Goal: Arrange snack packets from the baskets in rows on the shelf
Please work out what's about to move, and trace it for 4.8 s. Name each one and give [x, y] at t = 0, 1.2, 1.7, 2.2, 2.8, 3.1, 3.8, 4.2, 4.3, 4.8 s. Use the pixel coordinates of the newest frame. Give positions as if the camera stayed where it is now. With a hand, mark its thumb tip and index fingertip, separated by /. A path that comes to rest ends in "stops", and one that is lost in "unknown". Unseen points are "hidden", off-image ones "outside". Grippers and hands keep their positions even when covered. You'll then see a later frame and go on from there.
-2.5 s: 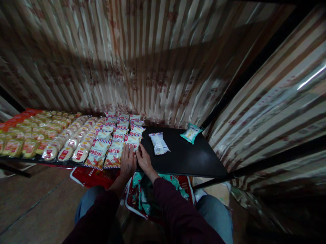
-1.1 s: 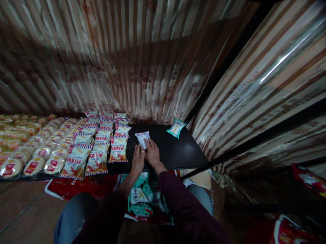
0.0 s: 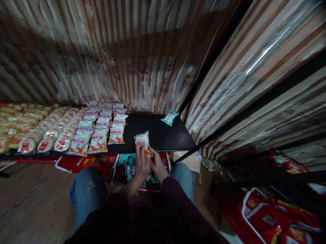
white snack packet with striped edges: [143, 144] [139, 146] [134, 145] [119, 138] [116, 137] stops
left hand: [147, 156]/[145, 146] [135, 151]/[133, 147] [129, 152]/[126, 146] [114, 147]/[111, 140] [115, 146]/[109, 138] [118, 144]/[113, 136] [122, 142]/[117, 134] stops
right hand: [149, 146]/[145, 144] [142, 149]/[143, 144] [136, 149]/[137, 145] [121, 142]/[122, 137] [119, 142]/[120, 136] [120, 143]/[122, 134] [129, 119]/[130, 117] [125, 117]/[126, 115] [126, 118]/[126, 116] [138, 125]/[136, 123]

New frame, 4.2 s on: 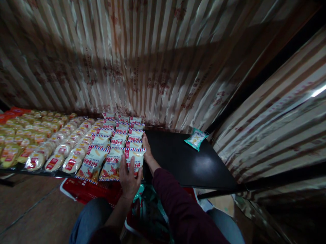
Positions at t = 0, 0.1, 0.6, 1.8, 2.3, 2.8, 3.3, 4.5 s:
teal snack packet: hidden hidden hidden hidden hidden hidden [158, 200] [159, 207]
left hand: [139, 168]/[134, 158] [140, 169]/[135, 158] [142, 171]/[136, 159] [144, 218]/[143, 212] unknown
right hand: [145, 137]/[144, 133] [145, 137]/[144, 134] [161, 150]/[156, 145] [180, 211]/[176, 198] [185, 214]/[179, 200] [184, 215]/[178, 201] [169, 206]/[164, 194] [173, 211]/[167, 201]

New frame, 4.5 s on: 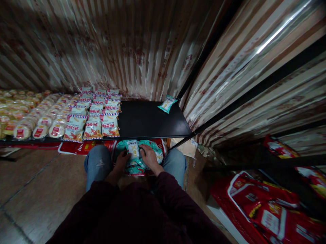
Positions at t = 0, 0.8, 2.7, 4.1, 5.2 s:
teal snack packet: [133, 150] [133, 151] [137, 149] [140, 133] [136, 120]
left hand: [132, 153]/[130, 150] [129, 157]/[128, 152] [136, 155]/[136, 149] [138, 140]/[134, 132] [132, 125]/[130, 121]
right hand: [142, 150]/[139, 146] [140, 146]/[138, 144] [142, 155]/[141, 147] [143, 140]/[148, 132] [140, 123]/[141, 121]

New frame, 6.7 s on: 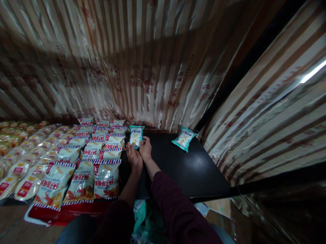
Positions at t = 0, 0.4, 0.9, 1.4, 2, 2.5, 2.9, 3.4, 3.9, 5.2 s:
teal snack packet: hidden hidden hidden hidden hidden hidden hidden [138, 219] [137, 221] [134, 229]
left hand: [136, 151]/[134, 142] [135, 148]/[136, 140] [135, 147]/[135, 139] [135, 146]/[135, 139] [136, 146]/[135, 140] [144, 166]/[145, 156] [145, 222]/[149, 203] [133, 230]/[137, 211] [129, 228]/[130, 212] [118, 220]/[121, 216]
right hand: [141, 141]/[142, 137] [140, 137]/[141, 135] [137, 136]/[139, 133] [138, 138]/[139, 133] [139, 140]/[140, 135] [144, 154]/[141, 150] [146, 204]/[139, 198] [144, 225]/[139, 211] [148, 218]/[144, 202] [147, 222]/[149, 200]

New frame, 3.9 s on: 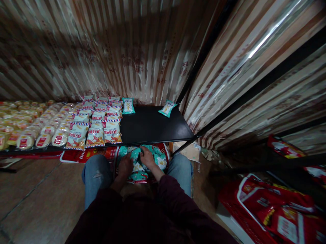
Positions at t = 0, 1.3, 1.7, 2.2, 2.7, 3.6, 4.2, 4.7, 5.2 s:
teal snack packet: [135, 155] [133, 153] [140, 149] [138, 151] [140, 152] [140, 149] [138, 152] [139, 153] [145, 151]
left hand: [131, 158]/[131, 153] [123, 149]/[125, 148] [130, 153]/[131, 154] [134, 149]/[136, 149] [137, 147]/[137, 146] [139, 153]/[136, 150] unknown
right hand: [142, 153]/[139, 146] [140, 148]/[141, 143] [146, 151]/[150, 150] [146, 154]/[146, 154] [146, 157]/[147, 149] [141, 162]/[143, 150] [147, 160]/[143, 153] [146, 159]/[144, 151] [143, 160]/[149, 147]

